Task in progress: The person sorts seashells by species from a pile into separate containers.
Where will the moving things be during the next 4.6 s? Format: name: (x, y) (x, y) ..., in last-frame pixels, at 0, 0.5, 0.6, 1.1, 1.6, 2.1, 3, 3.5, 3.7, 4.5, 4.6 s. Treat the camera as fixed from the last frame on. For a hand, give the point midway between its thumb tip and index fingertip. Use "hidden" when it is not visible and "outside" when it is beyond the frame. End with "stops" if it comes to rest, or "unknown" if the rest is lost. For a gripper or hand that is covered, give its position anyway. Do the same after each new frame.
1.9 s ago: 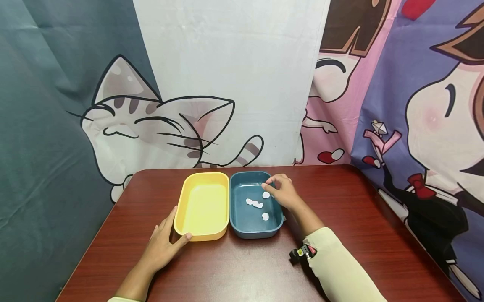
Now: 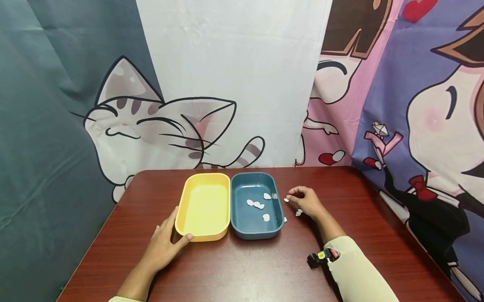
small white seashell: (287, 200) (286, 200) (286, 200) (286, 201) (286, 200) (286, 197) (287, 188) (281, 184) (277, 184) (243, 189) (239, 192)
right hand: (288, 197) (287, 200) (287, 201) (287, 202) (286, 202) (287, 199) (288, 191) (282, 186) (278, 186) (243, 193) (239, 194)

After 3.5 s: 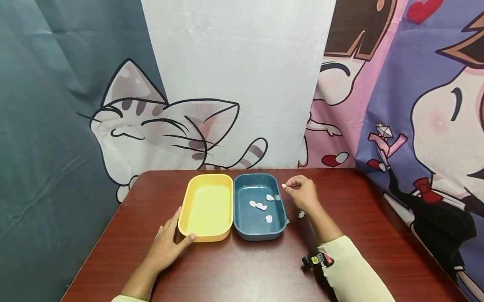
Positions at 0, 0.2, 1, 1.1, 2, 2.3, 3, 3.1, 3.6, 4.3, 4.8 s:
small white seashell: (284, 185) (279, 185) (246, 190) (241, 192) (214, 220) stops
right hand: (285, 187) (281, 187) (246, 193) (242, 195) (225, 201) (229, 199) (247, 195) (251, 195) (270, 192) (288, 201) (291, 208)

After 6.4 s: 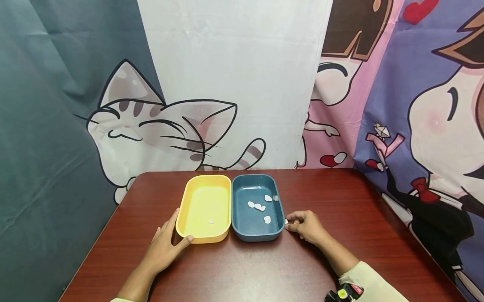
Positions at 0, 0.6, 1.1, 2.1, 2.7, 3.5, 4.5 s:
small white seashell: (287, 221) (287, 221) (287, 218) (292, 200) (274, 188) (246, 185) (220, 194)
right hand: (286, 226) (287, 225) (287, 223) (292, 202) (276, 190) (246, 187) (219, 197)

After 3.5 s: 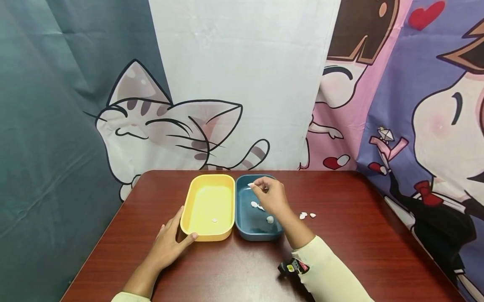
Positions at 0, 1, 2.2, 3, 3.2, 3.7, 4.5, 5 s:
small white seashell: (250, 185) (225, 193) (227, 208) stops
right hand: (250, 187) (223, 196) (238, 191) (271, 191) (276, 194) (292, 198) (309, 204) (310, 213)

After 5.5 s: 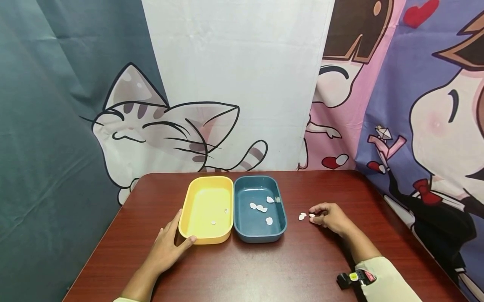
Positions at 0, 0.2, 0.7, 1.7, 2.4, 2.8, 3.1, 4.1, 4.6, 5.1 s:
small white seashell: (312, 216) (312, 215) (312, 215) (311, 212) (308, 203) (295, 196) (276, 189) (232, 194) (218, 203) (211, 207)
right hand: (310, 218) (311, 218) (311, 218) (309, 215) (307, 206) (293, 198) (275, 193) (230, 198) (216, 206) (210, 208)

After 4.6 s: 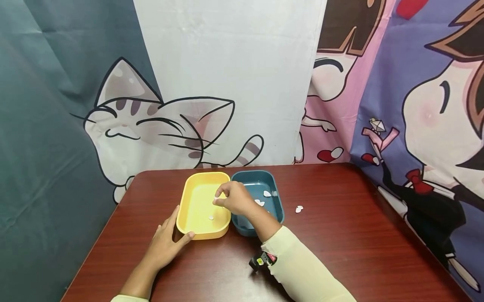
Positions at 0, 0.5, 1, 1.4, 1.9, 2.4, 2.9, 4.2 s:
small white seashell: (215, 199) (209, 203) (206, 215) stops
right hand: (213, 202) (208, 204) (214, 199) (224, 197) (243, 194) (269, 189) (286, 196) (298, 213)

